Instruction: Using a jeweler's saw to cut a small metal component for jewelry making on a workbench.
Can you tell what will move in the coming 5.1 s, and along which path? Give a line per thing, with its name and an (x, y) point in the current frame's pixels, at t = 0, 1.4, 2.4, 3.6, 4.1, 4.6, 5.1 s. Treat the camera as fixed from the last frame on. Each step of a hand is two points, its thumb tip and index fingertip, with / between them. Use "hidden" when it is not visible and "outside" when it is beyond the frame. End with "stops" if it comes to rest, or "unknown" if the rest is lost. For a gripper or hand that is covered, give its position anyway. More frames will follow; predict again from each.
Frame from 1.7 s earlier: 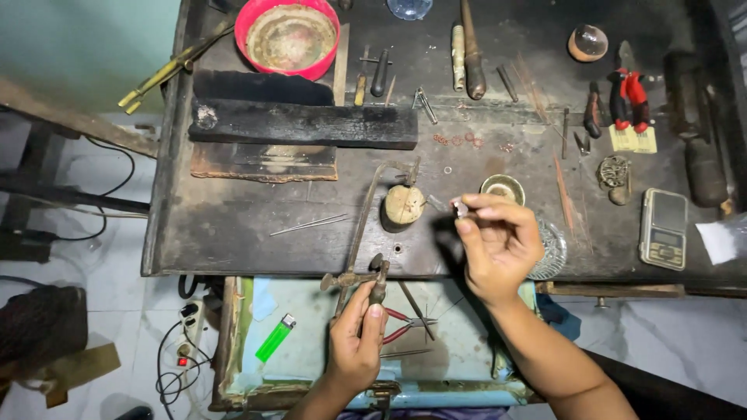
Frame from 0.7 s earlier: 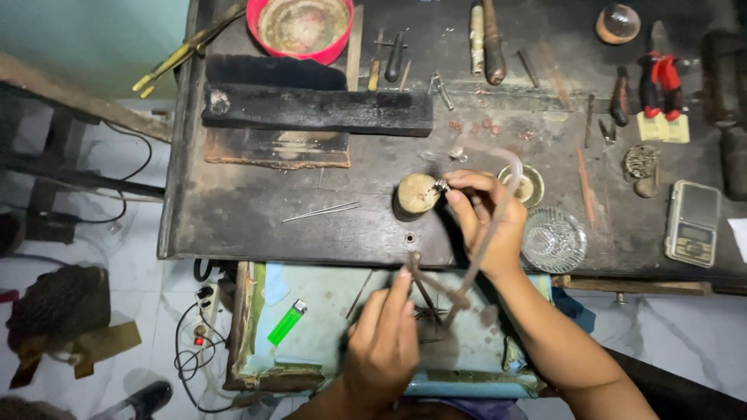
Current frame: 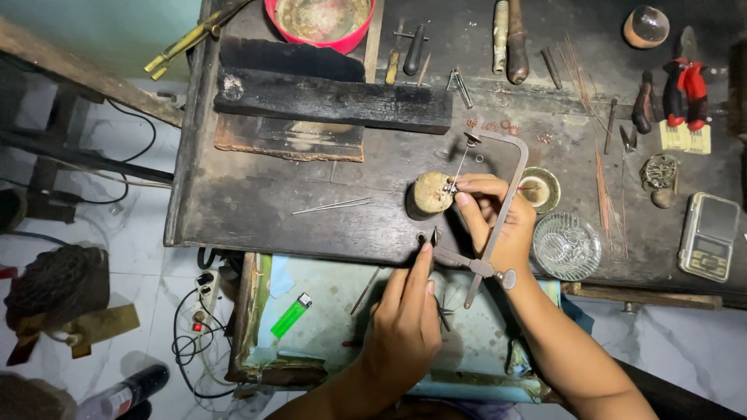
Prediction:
jeweler's saw with wooden handle: (491, 245) (491, 284) (384, 238) (367, 245) (374, 249) (397, 251) (424, 266)
left hand: (429, 286)/(430, 247) (431, 325)/(425, 319) (414, 301)/(434, 277) (393, 298)/(400, 268) (397, 296)/(401, 269) (403, 300)/(400, 270) (403, 310)/(400, 273)
right hand: (463, 192)/(462, 189) (461, 194)/(464, 187) (462, 195)/(466, 195) (464, 191)/(470, 189) (464, 194)/(482, 187) (464, 190)/(471, 184) (463, 195)/(465, 184)

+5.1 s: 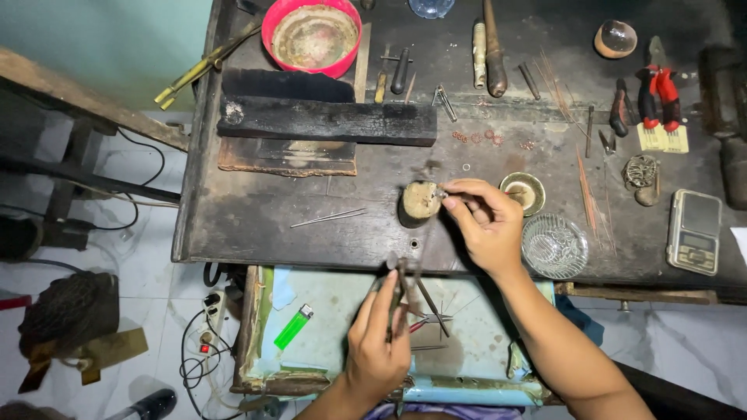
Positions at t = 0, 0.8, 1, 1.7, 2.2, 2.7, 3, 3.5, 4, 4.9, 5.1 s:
jeweler's saw with wooden handle: (413, 268) (454, 252) (453, 253) (454, 250) (467, 249) (477, 234) stops
left hand: (396, 311)/(391, 275) (411, 285)/(414, 254) (411, 284)/(414, 254) (412, 288)/(415, 255) (422, 286)/(425, 252) (426, 280)/(428, 244) stops

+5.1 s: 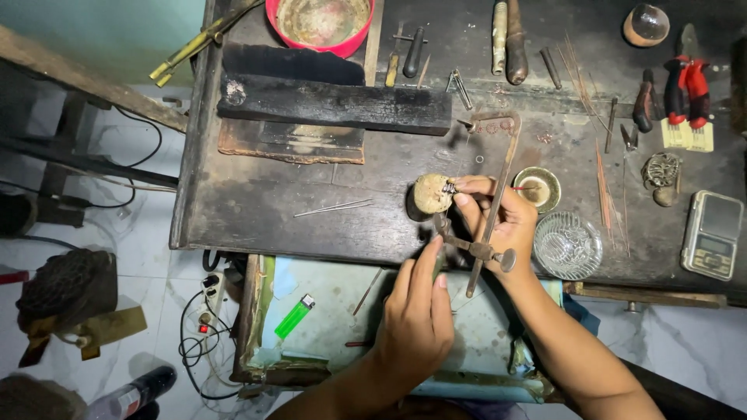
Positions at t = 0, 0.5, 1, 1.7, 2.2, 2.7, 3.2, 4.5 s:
jeweler's saw with wooden handle: (489, 230) (477, 251) (482, 272) (483, 274) (489, 257) (491, 252) (485, 276) (486, 259)
left hand: (438, 277)/(437, 238) (429, 298)/(430, 258) (426, 311)/(431, 274) (428, 317)/(429, 277) (432, 303)/(435, 263) (432, 298)/(433, 260) (426, 323)/(429, 296) (430, 302)/(431, 262)

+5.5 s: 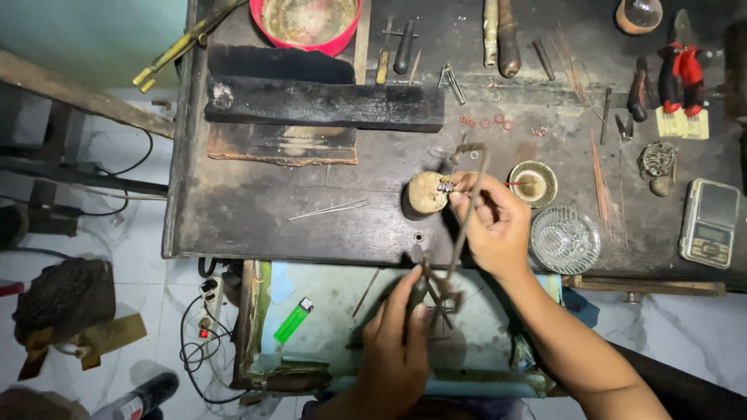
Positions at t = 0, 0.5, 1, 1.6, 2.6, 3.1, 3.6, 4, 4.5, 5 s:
jeweler's saw with wooden handle: (451, 268) (385, 249) (382, 243) (380, 239) (380, 244) (380, 244) (380, 247) (356, 267) (373, 252) (372, 251)
small ornate metal jewelry piece: (446, 187) (445, 188) (445, 187) (445, 187) (445, 187) (444, 188) (445, 187) (444, 186) (489, 203) (509, 240)
left hand: (417, 309)/(417, 270) (413, 307)/(422, 280) (410, 308)/(422, 280) (411, 303)/(424, 277) (410, 310)/(420, 282) (411, 311)/(421, 283) (411, 313)/(420, 284) (388, 321)/(394, 292) (392, 307)/(391, 278) (394, 306)/(393, 278)
right hand: (455, 196)/(459, 191) (455, 196)/(457, 193) (456, 194)/(457, 191) (455, 195)/(457, 192) (455, 195)/(456, 191) (456, 196)/(457, 193) (455, 195)/(456, 192) (455, 195)/(458, 192) (497, 215)/(522, 206) (509, 256)/(551, 247)

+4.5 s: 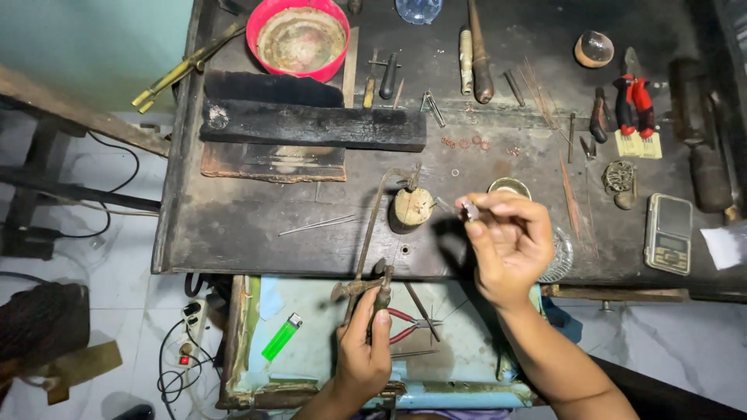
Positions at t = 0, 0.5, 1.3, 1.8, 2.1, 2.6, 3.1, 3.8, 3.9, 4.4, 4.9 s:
jeweler's saw with wooden handle: (362, 262) (361, 262) (359, 262) (360, 261) (361, 262) (408, 282) (451, 260) (449, 260) (449, 260) (460, 247) (462, 241)
small ornate metal jewelry piece: (468, 211) (486, 243) (485, 245) (474, 225) (465, 207) (434, 196) (427, 200) stops
left hand: (381, 315)/(379, 288) (383, 314)/(381, 288) (385, 315)/(384, 287) (385, 313)/(383, 287) (386, 314)/(385, 288) (396, 322)/(386, 290) (407, 304)/(408, 269) (406, 303)/(409, 268) (406, 304)/(409, 268) (418, 298)/(417, 259) (422, 293)/(422, 255)
right hand: (476, 222)/(497, 213) (486, 257)/(523, 248) (477, 258)/(529, 255) (473, 239)/(511, 233) (470, 212)/(478, 205) (440, 202)/(441, 192) (436, 204)/(437, 202) stops

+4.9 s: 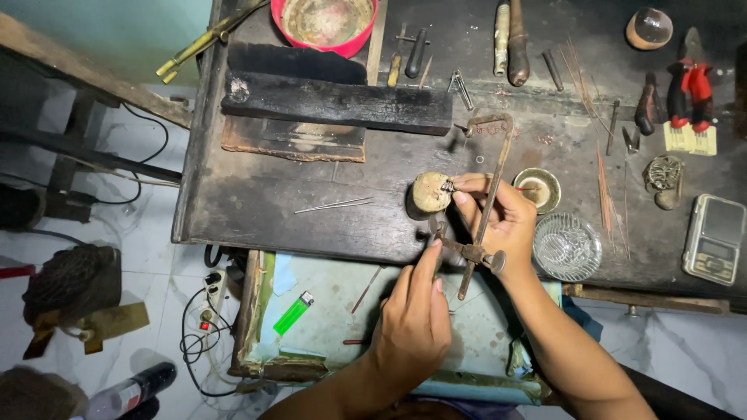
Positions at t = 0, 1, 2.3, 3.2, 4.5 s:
jeweler's saw with wooden handle: (481, 232) (481, 232) (479, 262) (493, 239) (476, 276)
left hand: (434, 283)/(437, 243) (435, 282)/(436, 242) (426, 307)/(426, 274) (427, 289)/(437, 247) (416, 319)/(418, 295)

